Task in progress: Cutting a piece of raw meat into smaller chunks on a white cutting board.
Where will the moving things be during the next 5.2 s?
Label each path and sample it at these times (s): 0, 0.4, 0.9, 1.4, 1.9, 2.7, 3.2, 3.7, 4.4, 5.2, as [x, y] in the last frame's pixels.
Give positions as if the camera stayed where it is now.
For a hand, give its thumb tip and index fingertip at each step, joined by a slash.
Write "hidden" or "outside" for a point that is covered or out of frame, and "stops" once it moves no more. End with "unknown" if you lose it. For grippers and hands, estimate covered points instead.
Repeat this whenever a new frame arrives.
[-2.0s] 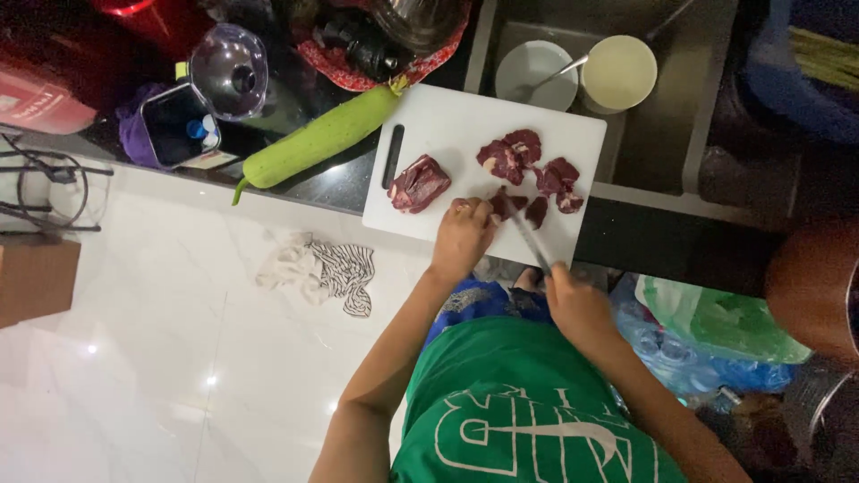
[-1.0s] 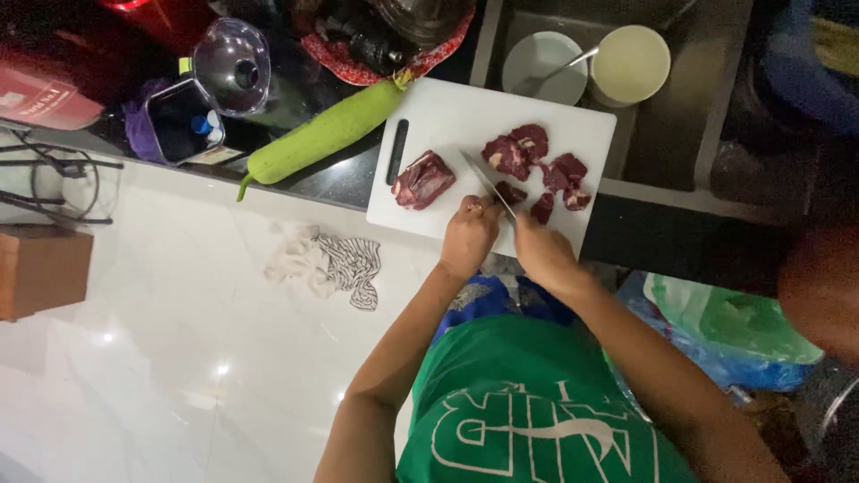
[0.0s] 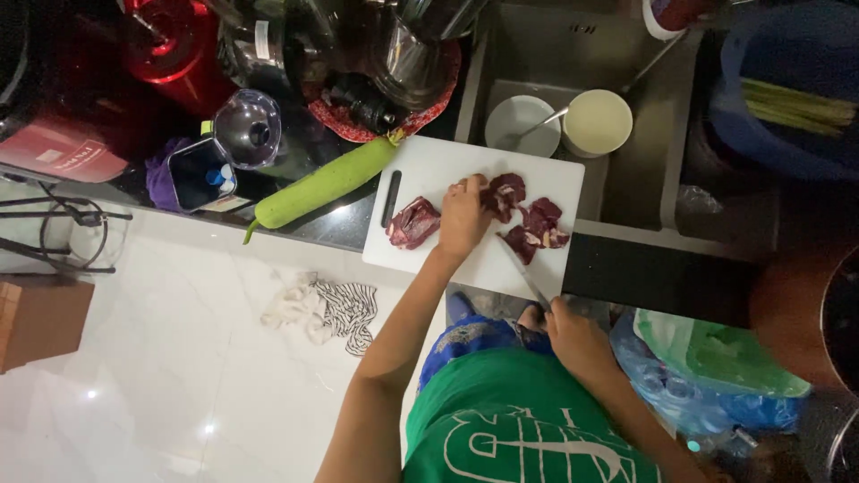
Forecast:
kitchen knife: [528, 276] [546, 249] [547, 262] [543, 287] [525, 248] [494, 254] [481, 237] [484, 239] [477, 229] [518, 268]
raw meat strip with fat: [491, 200] [487, 223] [491, 219] [486, 224] [486, 224] [477, 233] [475, 229] [476, 228] [481, 234] [491, 222]
left hand: [487, 212]/[483, 183] [484, 238]/[479, 222] [494, 228]/[490, 226] [605, 184]/[607, 176] [597, 221]/[619, 190] [460, 260]/[463, 239] [467, 247]/[467, 232] [471, 249]/[470, 236] [470, 250]/[468, 239] [493, 224]/[482, 212]
right hand: [547, 316]/[556, 311] [556, 285]/[568, 284] [555, 302]/[566, 299] [557, 325]/[565, 316] [545, 308]/[555, 302] [515, 288]/[525, 283] [506, 275]/[509, 263] [507, 274]/[512, 263] [502, 269]/[507, 262] [530, 294]/[540, 280]

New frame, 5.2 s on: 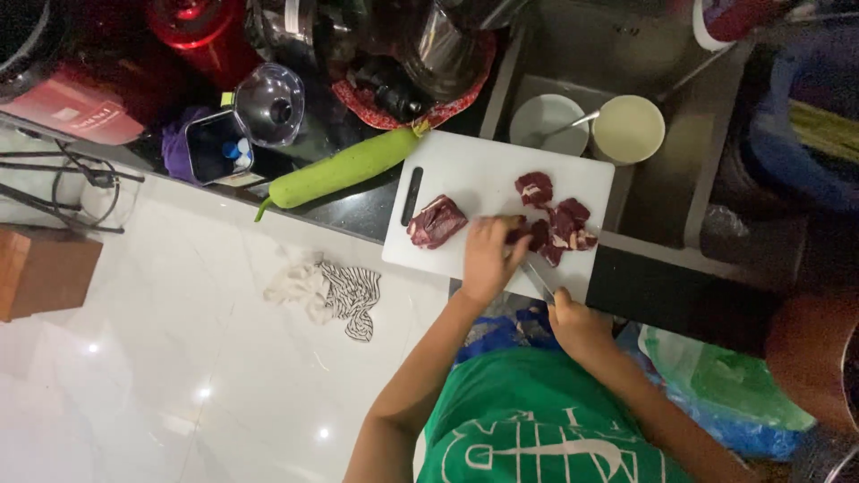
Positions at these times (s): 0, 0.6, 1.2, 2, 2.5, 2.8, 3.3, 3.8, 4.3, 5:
kitchen knife: [540, 279] [545, 275] [555, 245] [519, 235] [508, 224] [535, 273] [578, 242] [607, 240] [634, 269] outside
pile of raw meat chunks: [568, 225] [568, 225] [568, 225] [568, 225] [568, 225] [568, 225] [562, 217] [574, 222] [600, 229] hidden
rounded raw meat slice: [534, 188] [538, 200] [524, 245] [523, 241] [513, 237] [521, 240] [520, 224] hidden hidden hidden
left hand: [524, 237]/[514, 223] [544, 202]/[530, 182] [528, 257]/[525, 239] [519, 260]/[522, 245] [514, 257]/[516, 242] [511, 258]/[511, 242] [527, 233]/[514, 202] [582, 263]/[573, 198] [645, 246]/[653, 200] outside
right hand: [550, 306]/[560, 292] [560, 311]/[569, 304] [568, 282]/[579, 267] [539, 292]/[534, 244] [530, 275]/[524, 235] [546, 311]/[544, 272] [583, 289]/[591, 248] [609, 283]/[622, 242] [633, 293]/[653, 252] outside

